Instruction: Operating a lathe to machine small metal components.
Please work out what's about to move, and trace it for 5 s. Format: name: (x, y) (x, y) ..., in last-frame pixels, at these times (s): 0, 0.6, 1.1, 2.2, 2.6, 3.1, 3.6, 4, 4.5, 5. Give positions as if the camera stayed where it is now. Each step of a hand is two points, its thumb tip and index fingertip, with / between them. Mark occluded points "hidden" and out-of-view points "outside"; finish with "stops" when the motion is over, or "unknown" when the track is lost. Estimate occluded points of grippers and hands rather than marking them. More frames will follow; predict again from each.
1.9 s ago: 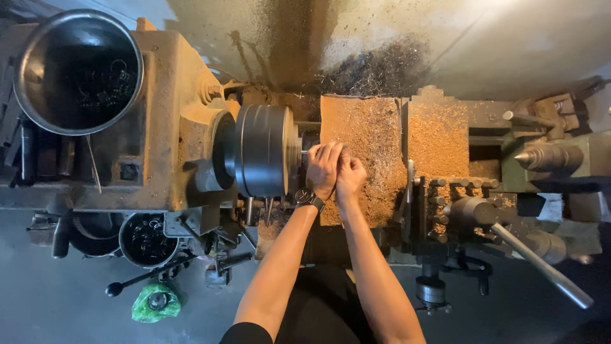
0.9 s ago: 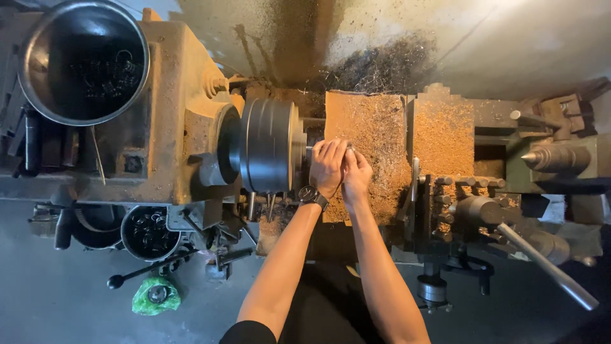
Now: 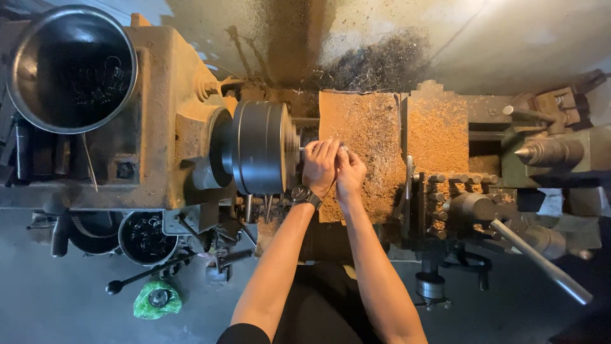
small metal ring component: (341, 147) (341, 145) (341, 146) (341, 146) (342, 146) (341, 146) (341, 147) (342, 152) (357, 193) (351, 188)
left hand: (338, 150)/(339, 139) (337, 150)/(339, 138) (338, 149)/(339, 138) (338, 149)/(339, 137) (338, 150)/(339, 137) (338, 149)/(339, 138) (337, 149)/(338, 140) (340, 161)/(336, 142) (343, 195)/(355, 197) (345, 197)/(347, 191)
right hand: (343, 149)/(336, 147) (344, 147)/(337, 151) (345, 147)/(338, 149) (343, 147)/(338, 149) (343, 145)/(338, 147) (343, 146)/(336, 150) (345, 146)/(338, 151) (352, 146)/(345, 156) (356, 201)/(368, 183) (354, 196)/(352, 185)

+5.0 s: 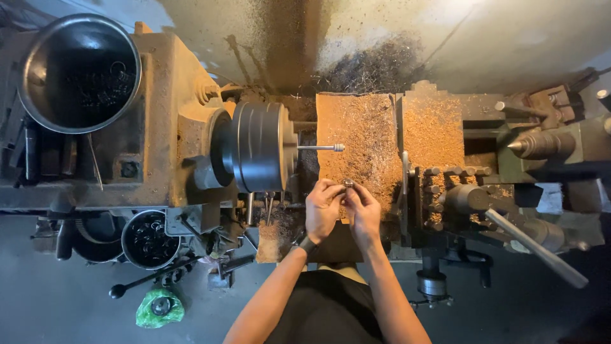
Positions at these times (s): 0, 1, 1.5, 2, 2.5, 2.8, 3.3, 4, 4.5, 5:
small metal ring component: (348, 184) (338, 144) stops
left hand: (342, 193)/(344, 187) (335, 146)/(335, 134) stops
right hand: (352, 192)/(349, 182) (341, 145)/(335, 149) (342, 145)/(334, 149) (344, 145)/(336, 148) (342, 146)/(336, 145) (343, 146)/(337, 149) (342, 148)/(335, 146) (342, 145)/(335, 153) (342, 145)/(334, 148) (344, 145)/(336, 146)

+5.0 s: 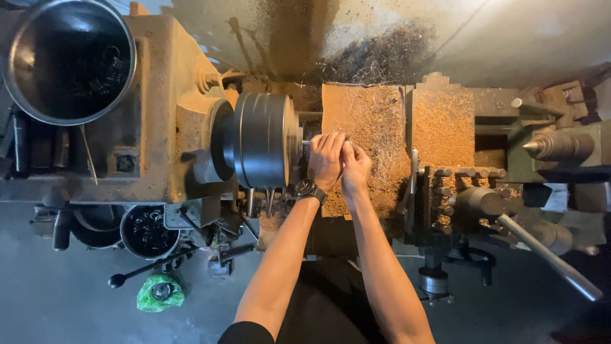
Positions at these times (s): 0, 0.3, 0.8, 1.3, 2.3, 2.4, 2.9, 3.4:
small metal ring component: (346, 140) (345, 143) (392, 219) (381, 232) (364, 241) (350, 229) hidden hidden
left hand: (345, 144)/(345, 133) (342, 151)/(342, 135) (362, 222)/(365, 211) (368, 237)/(374, 225) (349, 241)/(358, 239) (331, 232)/(338, 228) (84, 76)/(35, 46) (371, 284)/(378, 276)
right hand: (350, 142)/(342, 142) (355, 136)/(345, 153) (381, 222)/(405, 207) (381, 231)/(392, 226) (371, 251)/(381, 241) (370, 242)/(374, 233) (347, 231)/(347, 232) (472, 305)/(462, 301)

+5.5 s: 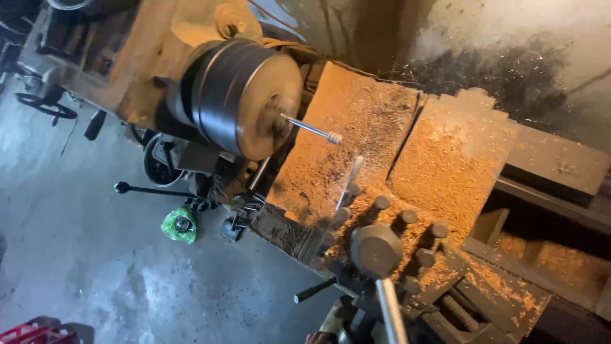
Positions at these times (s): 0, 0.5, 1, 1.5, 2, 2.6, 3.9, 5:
black carriage handwheel: hidden hidden hidden (402, 343) outside (415, 343) outside (408, 340)

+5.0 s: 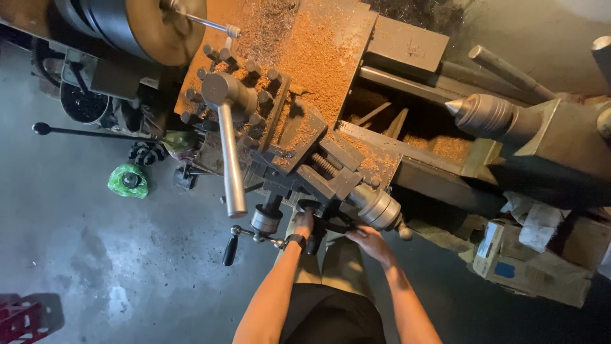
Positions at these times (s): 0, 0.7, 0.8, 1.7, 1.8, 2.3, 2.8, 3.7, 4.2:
left hand: (312, 207)/(309, 211) (321, 213)/(302, 210) (318, 211)/(310, 215) (272, 235)/(249, 231) (271, 236)/(249, 232) (282, 233)/(255, 212) (318, 229)/(314, 221) (331, 231)/(329, 224) (325, 229)/(323, 219)
right hand: (348, 234)/(347, 229) (331, 231)/(343, 225) (334, 231)/(345, 223) (309, 218)/(332, 219) (321, 214)/(337, 217) (348, 224)/(350, 221) (350, 222)/(349, 216) (343, 221)/(342, 223) (352, 224)/(347, 218)

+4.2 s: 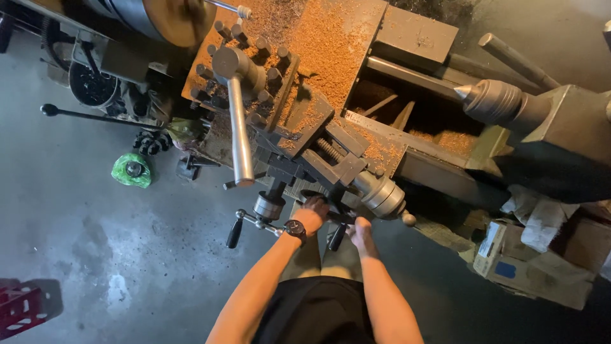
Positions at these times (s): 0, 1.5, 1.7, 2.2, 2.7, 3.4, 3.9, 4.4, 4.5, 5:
left hand: (329, 218)/(328, 209) (329, 221)/(323, 211) (332, 220)/(326, 212) (336, 221)/(332, 211) (335, 223)/(332, 214) (335, 226)/(328, 214) (340, 224)/(332, 215) (328, 221)/(324, 211) (325, 222)/(319, 212) (335, 225)/(329, 215)

